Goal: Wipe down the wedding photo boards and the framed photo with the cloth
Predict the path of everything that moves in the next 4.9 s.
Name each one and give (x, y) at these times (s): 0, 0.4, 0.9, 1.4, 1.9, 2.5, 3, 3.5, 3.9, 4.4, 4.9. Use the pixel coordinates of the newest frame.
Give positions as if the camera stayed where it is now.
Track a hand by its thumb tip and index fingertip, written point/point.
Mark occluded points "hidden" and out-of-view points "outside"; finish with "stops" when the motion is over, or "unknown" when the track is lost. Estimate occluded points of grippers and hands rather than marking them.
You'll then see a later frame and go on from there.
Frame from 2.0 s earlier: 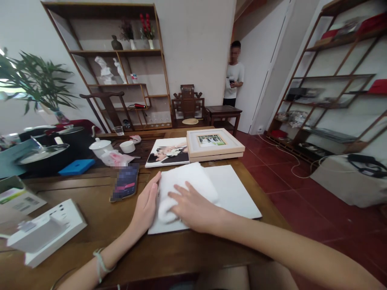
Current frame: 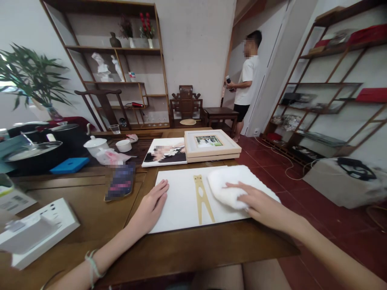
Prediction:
white folded cloth: (239, 185) (233, 178) (230, 179) (239, 196) (225, 176) (213, 197) (208, 194) (195, 174) (199, 212) (187, 181) (194, 190)
right hand: (249, 206)/(236, 209) (239, 200)/(227, 202) (235, 200)/(222, 201) (249, 224)/(235, 227) (226, 193)/(212, 190) (213, 225)/(196, 223) (195, 219)/(187, 218) (186, 192)/(178, 189) (188, 249)/(186, 248) (177, 205)/(171, 203) (201, 212)/(190, 215)

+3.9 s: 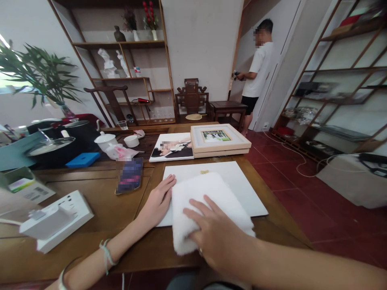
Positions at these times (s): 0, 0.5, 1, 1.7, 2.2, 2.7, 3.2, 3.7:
white folded cloth: (207, 208) (194, 177) (201, 185) (202, 166) (252, 185) (202, 173) (217, 214) (245, 192)
left hand: (174, 188)/(180, 182) (166, 182)/(169, 171) (174, 186)/(177, 182) (174, 190)/(177, 189) (174, 190)/(176, 182) (164, 181)/(168, 176) (172, 189)/(166, 175) (168, 176)/(164, 170)
right hand: (196, 243)/(194, 243) (185, 200)/(179, 198) (209, 208)/(198, 210) (195, 179)/(187, 177) (255, 208)/(240, 207) (190, 193)/(181, 190) (217, 238)/(215, 244) (248, 218)/(238, 222)

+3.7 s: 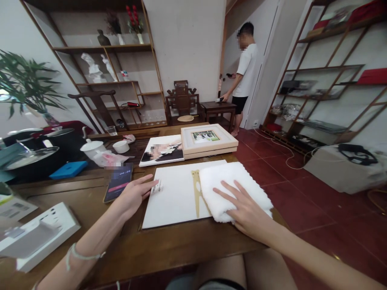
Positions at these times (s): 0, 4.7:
dark wedding photo board with white back and gold stand: (190, 193) (120, 217)
white wedding photo board with couple portrait: (163, 150) (147, 144)
left hand: (157, 180)/(154, 175) (111, 234)/(107, 213)
right hand: (236, 215)/(227, 220) (163, 146)/(156, 144)

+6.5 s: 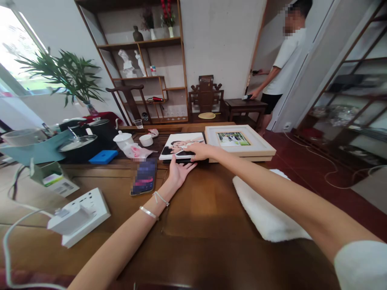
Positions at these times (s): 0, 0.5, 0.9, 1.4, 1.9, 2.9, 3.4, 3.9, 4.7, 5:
white wedding photo board with couple portrait: (183, 146) (184, 145) (184, 146) (184, 145) (195, 141) stops
wooden framed photo of couple on a lawn: (234, 139) (234, 139) (234, 139) (234, 139) (234, 139) (234, 139) (234, 139) (235, 137) (209, 149) (184, 165)
left hand: (174, 153)/(182, 151) (176, 153)/(182, 151) (175, 153)/(182, 152) (178, 152)/(186, 158) (180, 154)/(187, 163) (183, 136)/(178, 139) (182, 136)/(173, 137) (216, 142)/(207, 143) (191, 154)/(188, 151) (149, 176)/(155, 180)
right hand: (192, 160)/(182, 153) (192, 159)/(189, 152) (192, 159)/(190, 151) (192, 159)/(190, 150) (219, 138)/(216, 132) unknown

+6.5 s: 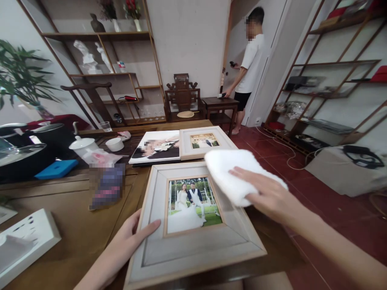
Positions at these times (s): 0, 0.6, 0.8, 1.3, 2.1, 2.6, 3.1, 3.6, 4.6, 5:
white folded cloth: (241, 175) (234, 182) (235, 180) (229, 167) (230, 164) (248, 213) (223, 169) (233, 203) (223, 180) (222, 185)
left hand: (161, 216)/(158, 209) (164, 197)/(154, 174) (168, 191)/(158, 169) (167, 194)/(171, 180) (167, 202)/(170, 186) stops
right hand: (249, 191)/(248, 199) (236, 199)/(234, 208) (233, 194)/(233, 204) (231, 182)/(222, 186) (230, 178)/(217, 178) (235, 236)/(237, 252) (216, 189)/(209, 192) (217, 231)/(217, 238) (214, 204)/(203, 204) (211, 212)/(203, 212)

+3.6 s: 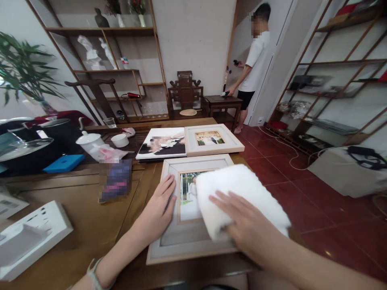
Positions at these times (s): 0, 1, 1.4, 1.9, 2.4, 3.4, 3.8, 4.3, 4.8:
white folded cloth: (239, 199) (228, 177) (227, 182) (220, 177) (225, 208) (228, 233) (216, 181) (226, 222) (244, 147)
right hand: (226, 225)/(225, 232) (222, 200)/(210, 199) (219, 207)/(210, 207) (215, 206)/(205, 207) (211, 239)/(207, 238) (202, 269)/(211, 270) (205, 201)/(195, 200) (199, 260)/(198, 257) (259, 165)/(246, 168)

